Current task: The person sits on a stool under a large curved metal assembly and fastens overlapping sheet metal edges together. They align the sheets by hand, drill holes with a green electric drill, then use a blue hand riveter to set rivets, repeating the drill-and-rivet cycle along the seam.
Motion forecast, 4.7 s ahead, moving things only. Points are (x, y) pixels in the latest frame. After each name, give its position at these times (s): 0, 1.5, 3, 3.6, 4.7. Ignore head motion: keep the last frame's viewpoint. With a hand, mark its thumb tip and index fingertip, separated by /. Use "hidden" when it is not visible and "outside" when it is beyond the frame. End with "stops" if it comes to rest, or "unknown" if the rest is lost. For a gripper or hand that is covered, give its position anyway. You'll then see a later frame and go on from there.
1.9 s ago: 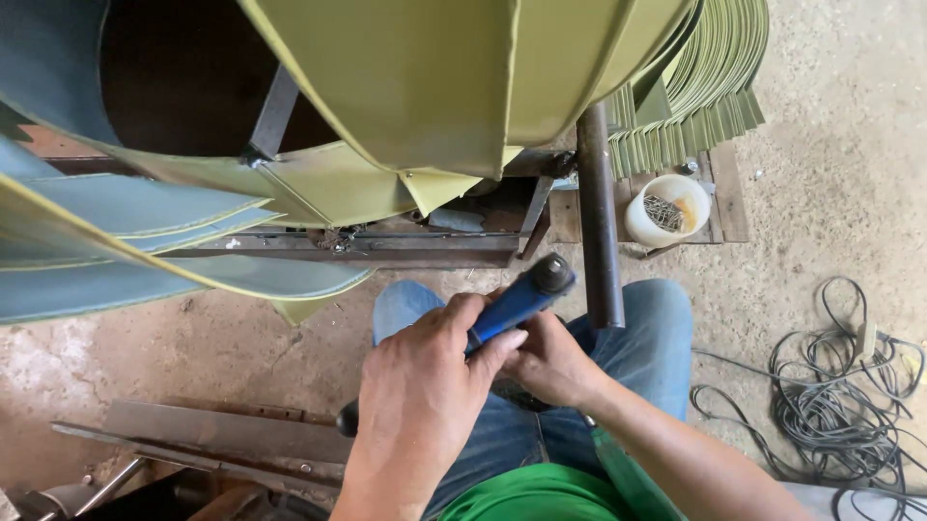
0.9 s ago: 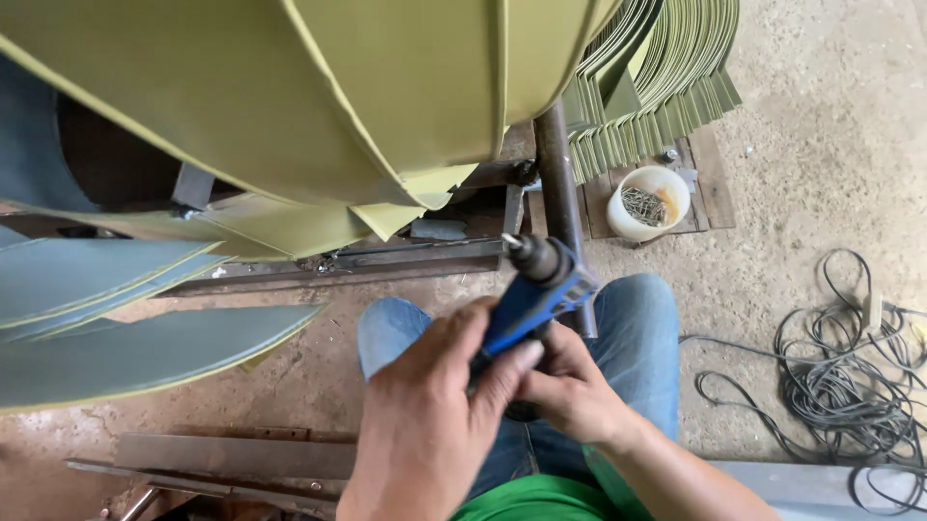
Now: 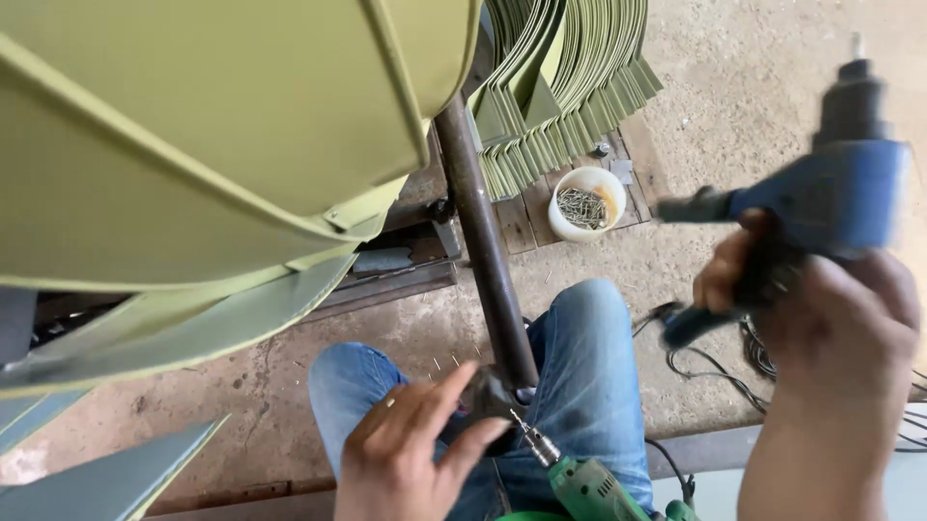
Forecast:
blue hand riveter: (811, 203) (558, 218) stops
large assembly of curved olive-green metal blades: (203, 166) (159, 181) (219, 179) (231, 190) (239, 201)
left hand: (498, 426)/(466, 366) (138, 338)/(167, 305) (348, 283)/(356, 268) (342, 268)/(320, 250) (339, 263)/(305, 241)
right hand: (804, 260)/(743, 219) (335, 259)/(337, 234) (355, 285)/(357, 228) (344, 264)/(359, 226) (345, 258)/(364, 225)

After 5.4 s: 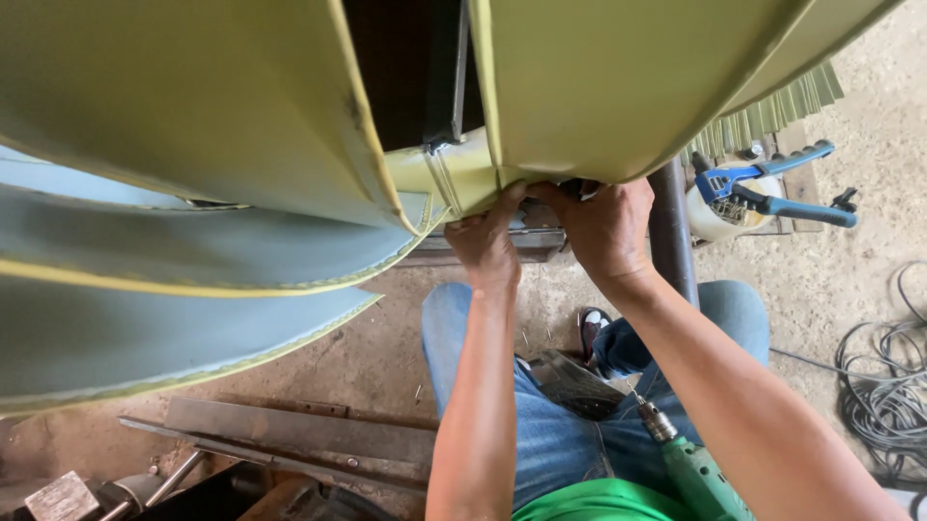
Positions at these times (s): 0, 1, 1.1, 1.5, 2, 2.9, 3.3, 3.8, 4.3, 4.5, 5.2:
green electric drill: (698, 475) (701, 473) (701, 473) (630, 395) (580, 358) (571, 359) (571, 355) (575, 353) (566, 334) (571, 330) (691, 488)
large assembly of curved olive-green metal blades: (391, 130) (344, 135) (346, 133) (358, 126) (370, 129) (371, 132) (367, 127) (367, 130) (365, 123) (371, 126) (403, 123)
left hand: (515, 191)/(486, 172) (497, 189)/(481, 185) (498, 190)/(483, 186) (505, 192)/(488, 188) (506, 198)/(473, 179) (505, 204)/(491, 187) (503, 201)/(493, 187) (502, 200)/(487, 190) (495, 213)/(480, 205) (509, 212)/(492, 196) (498, 190)/(467, 177)

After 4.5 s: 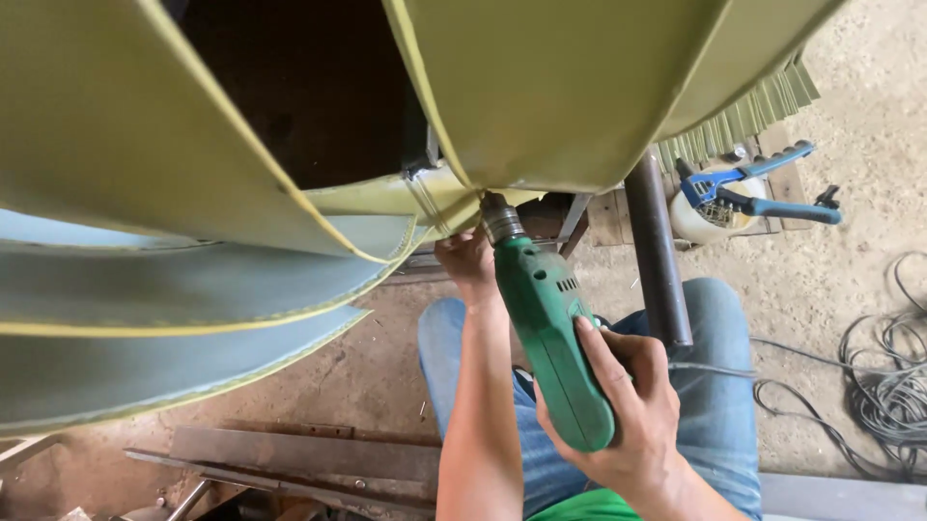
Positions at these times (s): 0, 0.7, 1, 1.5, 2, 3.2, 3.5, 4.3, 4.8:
blue hand riveter: (734, 191) (734, 191) (734, 191) (734, 191) (740, 190) (491, 270) (488, 270) (503, 259) (493, 255)
green electric drill: (550, 330) (692, 479) (680, 490) (650, 462) stops
large assembly of curved olive-green metal blades: (348, 145) (398, 137) (406, 130) (435, 93) (378, 112) (304, 163) (308, 157) (310, 156) (284, 155)
left hand: (491, 218)/(473, 203) (475, 198)/(444, 188) (464, 213)/(435, 200) (454, 218)/(439, 216) (468, 221)/(436, 211) (465, 223)/(454, 213) (463, 223)/(454, 212) (468, 229)/(466, 229) (461, 258)/(476, 262)
right hand: (544, 386)/(587, 320) outside/(727, 491) outside/(716, 496) (725, 218)/(731, 160) (743, 222)/(765, 165) (476, 283)/(494, 248) (482, 289)/(497, 246) (478, 281)/(499, 240) (488, 272)/(504, 235)

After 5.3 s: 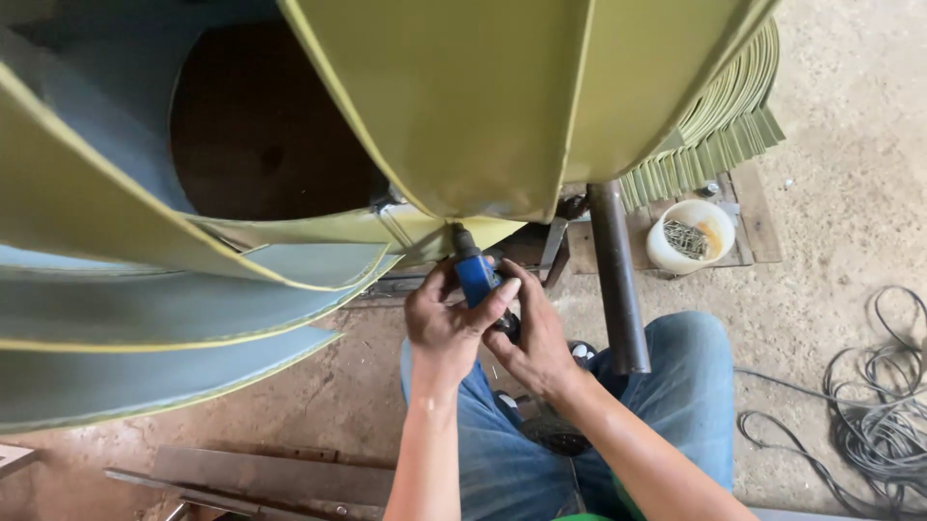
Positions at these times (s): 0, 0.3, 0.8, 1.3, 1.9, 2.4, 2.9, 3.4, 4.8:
blue hand riveter: (477, 279) (484, 284) (487, 281) (491, 282) (487, 283) (487, 284) (480, 283) (529, 389) (525, 364)
left hand: (507, 288)/(488, 264) (509, 291)/(491, 264) (514, 293)/(494, 265) (519, 289)/(496, 268) (514, 290)/(491, 270) (511, 289)/(489, 270) (529, 290)/(501, 294) (516, 421)/(494, 399) (539, 373)/(521, 363)
right hand: (492, 334)/(516, 263) (489, 347)/(517, 267) (506, 329)/(522, 279) (506, 324)/(527, 300) (502, 321)/(520, 295) (509, 346)/(520, 282) (500, 330)/(506, 297) (552, 415)/(546, 372) (693, 338)/(687, 322)

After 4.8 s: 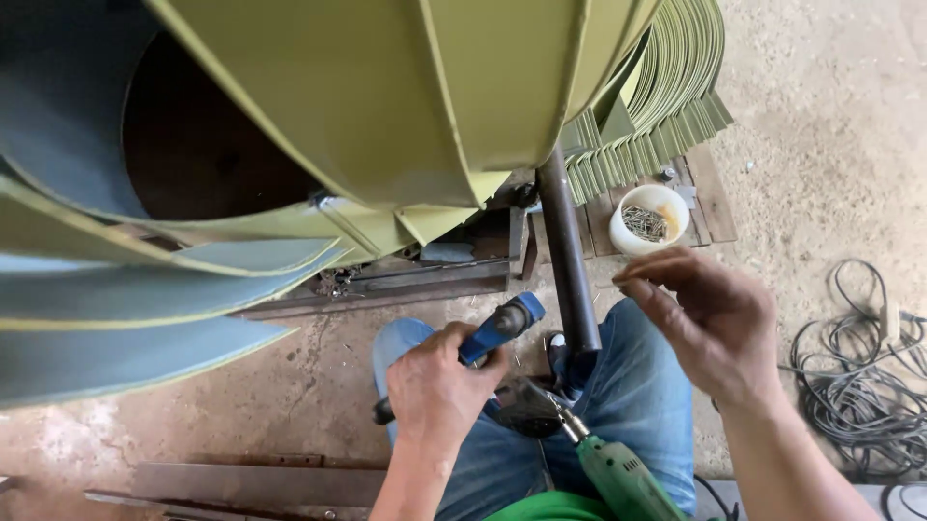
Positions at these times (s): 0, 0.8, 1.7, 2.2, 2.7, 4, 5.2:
blue hand riveter: (485, 334) (426, 374) (435, 360) (549, 357) (759, 222) (627, 241) (627, 241)
large assembly of curved olive-green metal blades: (290, 137) (290, 137) (290, 137) (290, 137) (290, 137) (312, 137) (307, 151)
small silver rivet: (617, 285) (480, 349) (502, 322) (577, 308) hidden hidden hidden
left hand: (499, 341)/(482, 334) (452, 379)/(416, 369) (443, 368)/(421, 353) (552, 399)/(524, 370) (736, 423)/(728, 387) (300, 257)/(309, 243) (355, 332)/(365, 310)
right hand: (634, 292)/(630, 278) (504, 354)/(498, 341) (513, 332)/(513, 320) (539, 406)/(525, 359) (709, 226)/(733, 198) (457, 239)/(465, 182) (403, 276)/(395, 239)

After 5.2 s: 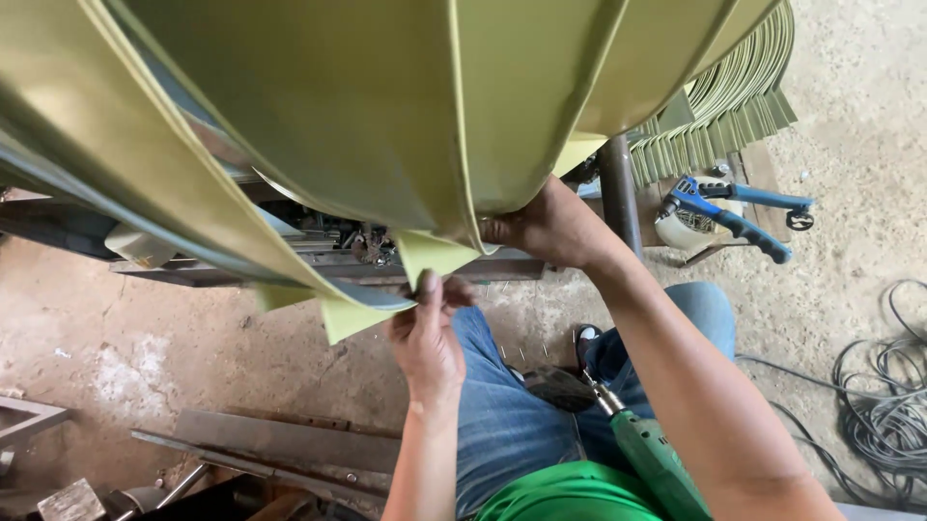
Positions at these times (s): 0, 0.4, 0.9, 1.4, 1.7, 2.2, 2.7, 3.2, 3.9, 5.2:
large assembly of curved olive-green metal blades: (362, 123) (378, 124) (390, 127) (397, 142) (407, 142) (390, 140) (402, 129) (410, 127) (400, 128) (380, 133)
left hand: (427, 279)/(435, 262) (359, 233)/(362, 226) (313, 231)/(321, 225) (296, 221)/(300, 219) (301, 222)/(293, 216) (294, 229)/(303, 230) (302, 234)/(311, 239) (292, 237)/(297, 239) (292, 226)/(295, 217) (474, 207)/(495, 226)
right hand: (475, 232)/(469, 197) (548, 206)/(569, 155) (565, 196)/(578, 150) (551, 205)/(578, 153) (610, 195)/(646, 142) (551, 211)/(585, 170) (599, 201)/(630, 159) (598, 203)/(628, 162) (553, 209)/(588, 176) (527, 201)/(553, 180)

